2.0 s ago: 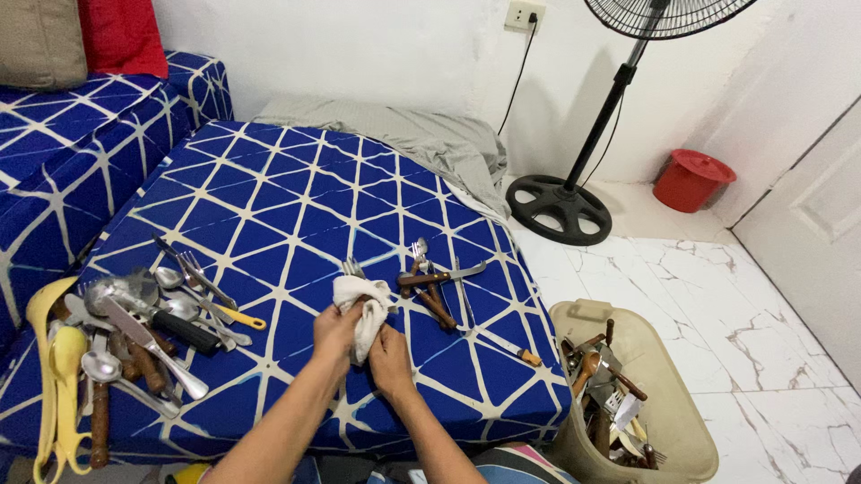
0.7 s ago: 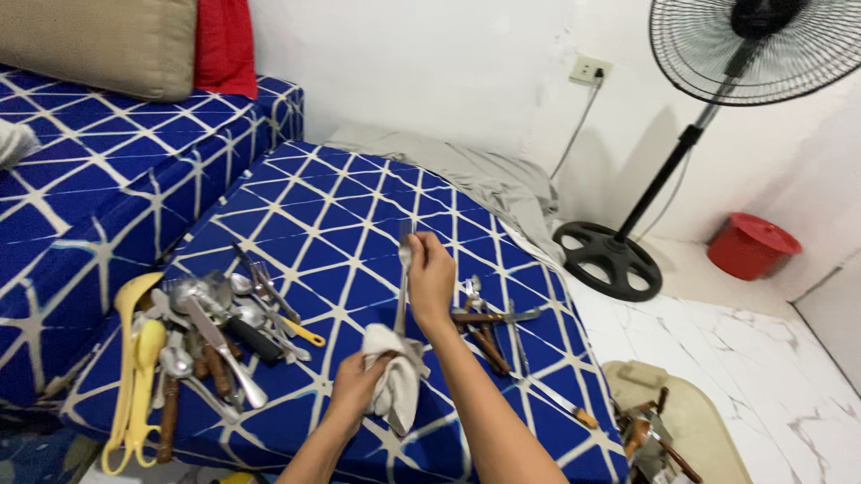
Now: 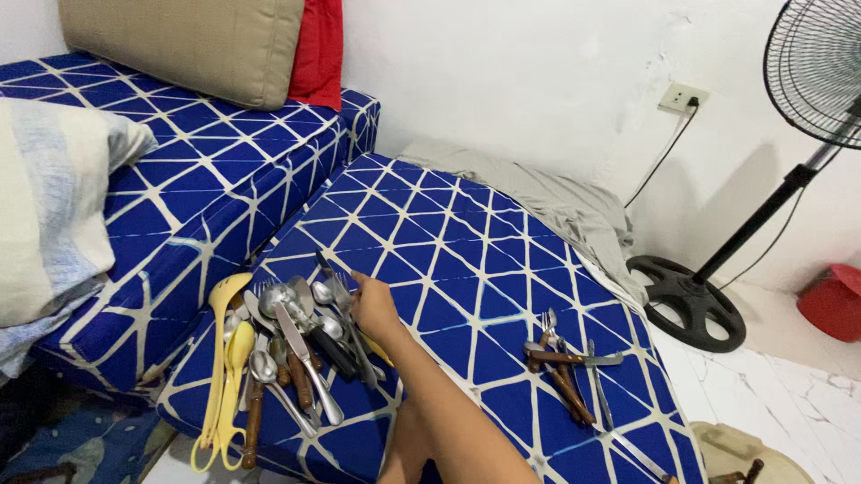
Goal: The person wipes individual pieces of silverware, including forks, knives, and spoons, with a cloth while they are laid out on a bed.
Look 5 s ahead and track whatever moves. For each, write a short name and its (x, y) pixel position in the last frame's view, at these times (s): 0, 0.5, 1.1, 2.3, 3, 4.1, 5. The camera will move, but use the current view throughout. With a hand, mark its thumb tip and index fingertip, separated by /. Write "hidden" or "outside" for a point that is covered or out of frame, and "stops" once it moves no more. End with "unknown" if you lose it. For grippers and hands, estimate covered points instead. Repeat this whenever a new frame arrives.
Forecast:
white cloth: (448, 395) (455, 381) (476, 378) (461, 375) (460, 357) (447, 372) (452, 374)
curved knife with wooden handle: (574, 359) (574, 359) hidden (467, 335) (488, 394) (478, 364) (465, 343)
left hand: (451, 394)/(450, 385) (448, 364)/(449, 353) (468, 347)/(478, 357) (467, 371)/(466, 362) (466, 351)/(461, 342) (450, 358)/(453, 356) (460, 366)/(452, 354)
right hand: (358, 300)/(353, 272) (480, 324)/(482, 311) (553, 330)/(555, 312) (486, 396)/(485, 391) stops

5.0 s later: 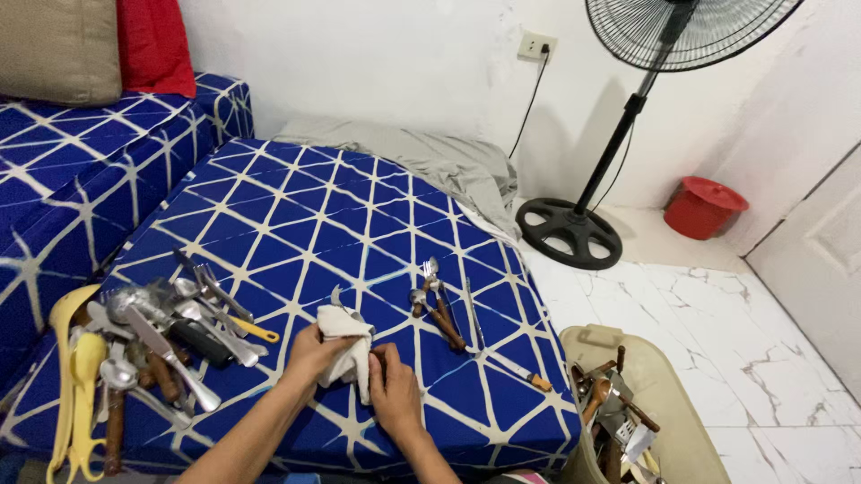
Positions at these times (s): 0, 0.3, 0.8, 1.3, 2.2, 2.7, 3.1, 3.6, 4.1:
white cloth: (348, 346) (338, 324) (334, 322) (367, 351) (356, 340) (363, 376) (365, 379) (363, 374) (374, 388)
curved knife with wooden handle: (344, 312) (369, 351) (363, 347) (371, 323) (352, 305) (364, 334) (362, 331) (365, 329) (392, 307)
left hand: (354, 336)/(347, 327) (342, 315)/(334, 309) (332, 309)/(334, 301) (371, 348)/(375, 344) (362, 333)/(363, 333) (371, 372)/(377, 364) (368, 368)/(373, 371) (375, 368)/(377, 362) (374, 386)/(376, 375)
right hand: (372, 354)/(375, 355) (370, 356)/(374, 360) (369, 359)/(374, 363) (388, 360)/(385, 348) (379, 359)/(375, 354) (373, 340)/(375, 341) (362, 329)/(367, 331) (368, 325)/(372, 330) (408, 285)/(403, 294)

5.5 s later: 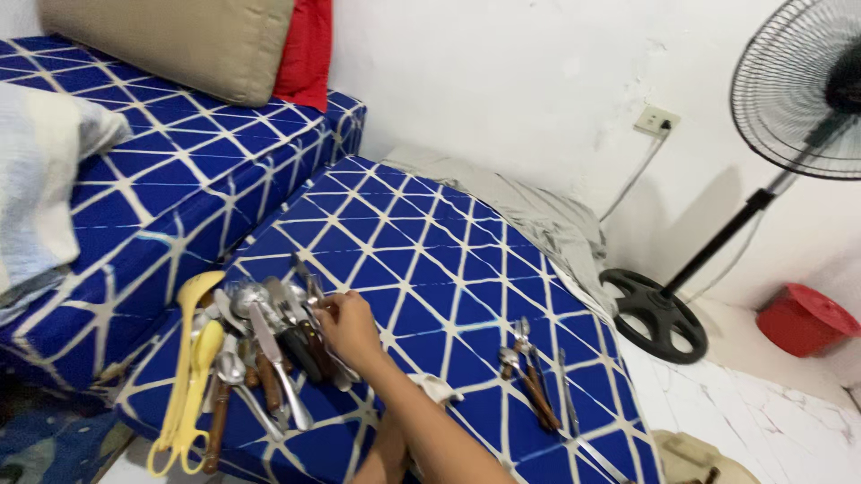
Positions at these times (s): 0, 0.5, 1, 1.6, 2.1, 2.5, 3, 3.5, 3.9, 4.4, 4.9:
white cloth: (430, 390) (444, 382) (450, 383) (458, 390) stops
curved knife with wooden handle: (309, 320) (339, 337) stops
spoon with wooden handle: (526, 386) (526, 386) (534, 382) (483, 359) (485, 359) (486, 359) (475, 363) (478, 359) (479, 357) (475, 358) hidden
left hand: (404, 397)/(419, 400) (447, 363)/(447, 359) (443, 352)/(453, 356) (473, 381)/(463, 364) (471, 380)/(461, 353) (466, 366)/(465, 349) (468, 376)/(471, 376) (461, 370)/(455, 360) (467, 382)/(471, 374) (461, 374)/(461, 355) (462, 366)/(457, 338)
right hand: (317, 311)/(322, 306) (507, 355)/(519, 350) (531, 378)/(546, 382) (470, 402)/(461, 404) (471, 401)/(460, 399) (475, 398)/(465, 401) (475, 405)/(466, 394) (470, 409)/(464, 391) (475, 406)/(462, 402) stops

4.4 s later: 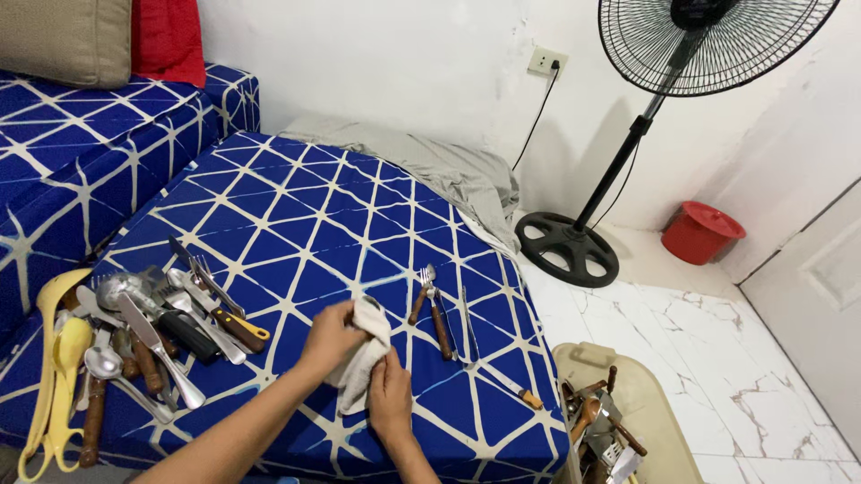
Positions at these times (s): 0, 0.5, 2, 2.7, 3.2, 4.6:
left hand: (370, 328)/(370, 311) (368, 320)/(361, 294) (360, 320)/(361, 309) (373, 324)/(374, 311) (360, 314)/(364, 305) (363, 315)/(359, 296)

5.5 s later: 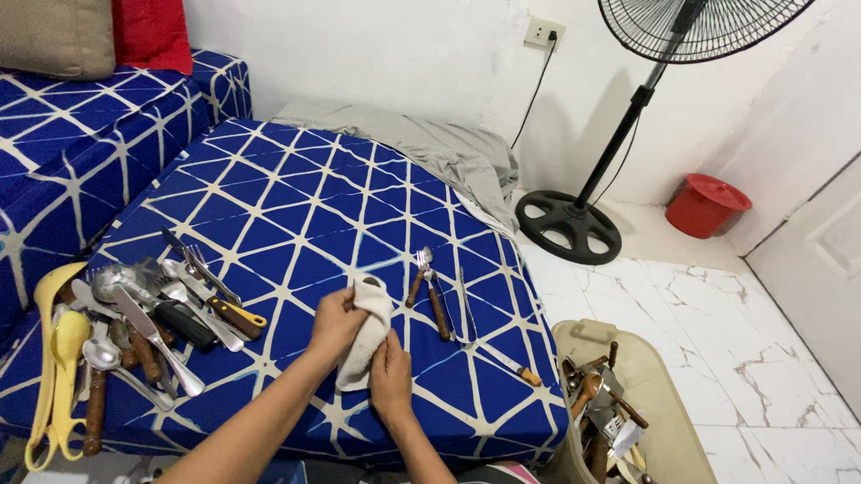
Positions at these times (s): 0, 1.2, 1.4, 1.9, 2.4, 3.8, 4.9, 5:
white cloth: (365, 331) (371, 331) (365, 335) (368, 337) (365, 350) (322, 382) (357, 299) (371, 296)
spoon with wooden handle: (373, 286) (370, 274) (357, 269) (355, 273) (373, 280) (215, 296) stops
spoon with wooden handle: (418, 276) (418, 276) (418, 276) (418, 276) (418, 276) (418, 276) (370, 330) (381, 330)
left hand: (370, 307)/(373, 298) (370, 305)/(376, 298) (365, 303)/(372, 297) (364, 305)/(372, 302) (361, 316)/(371, 315) (297, 347)/(310, 335) (352, 277)/(361, 267) (368, 282)/(375, 269)
right hand: (382, 339)/(374, 345) (374, 348)/(371, 334) (378, 340)/(375, 334) (377, 342)/(367, 341) (396, 312)/(399, 310) (251, 260)/(255, 248) (369, 336)/(376, 344) (372, 339)/(379, 346)

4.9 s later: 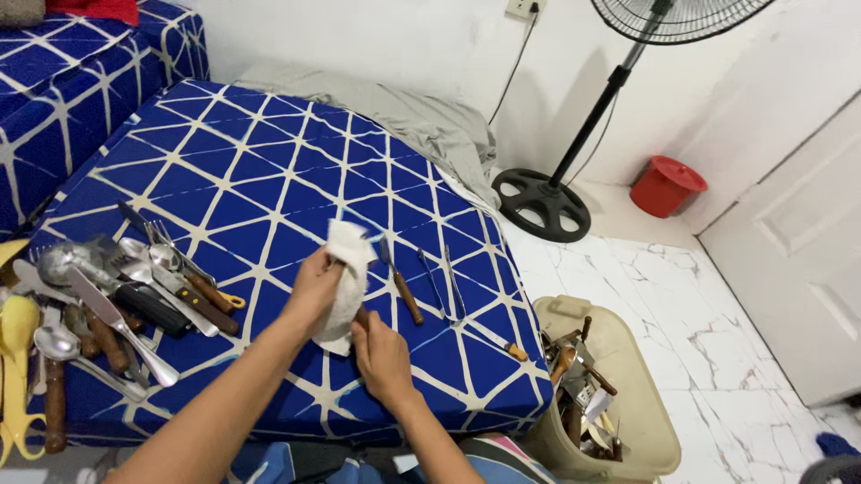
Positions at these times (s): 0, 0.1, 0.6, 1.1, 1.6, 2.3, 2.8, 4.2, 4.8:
white cloth: (344, 282) (360, 280) (357, 287) (349, 298) (354, 298) (355, 300) (356, 309) (354, 325) (345, 324)
spoon with wooden handle: (359, 315) (370, 314) (369, 315) (367, 315) (371, 316) (352, 260) (357, 264) (356, 281) (341, 270)
left hand: (340, 260)/(348, 250) (356, 265)/(363, 251) (346, 264)/(347, 241) (347, 271)/(347, 264) (354, 270)/(356, 265) (353, 274)/(363, 271) (358, 286)/(365, 281) (347, 316)/(349, 307) (344, 303)/(352, 297)

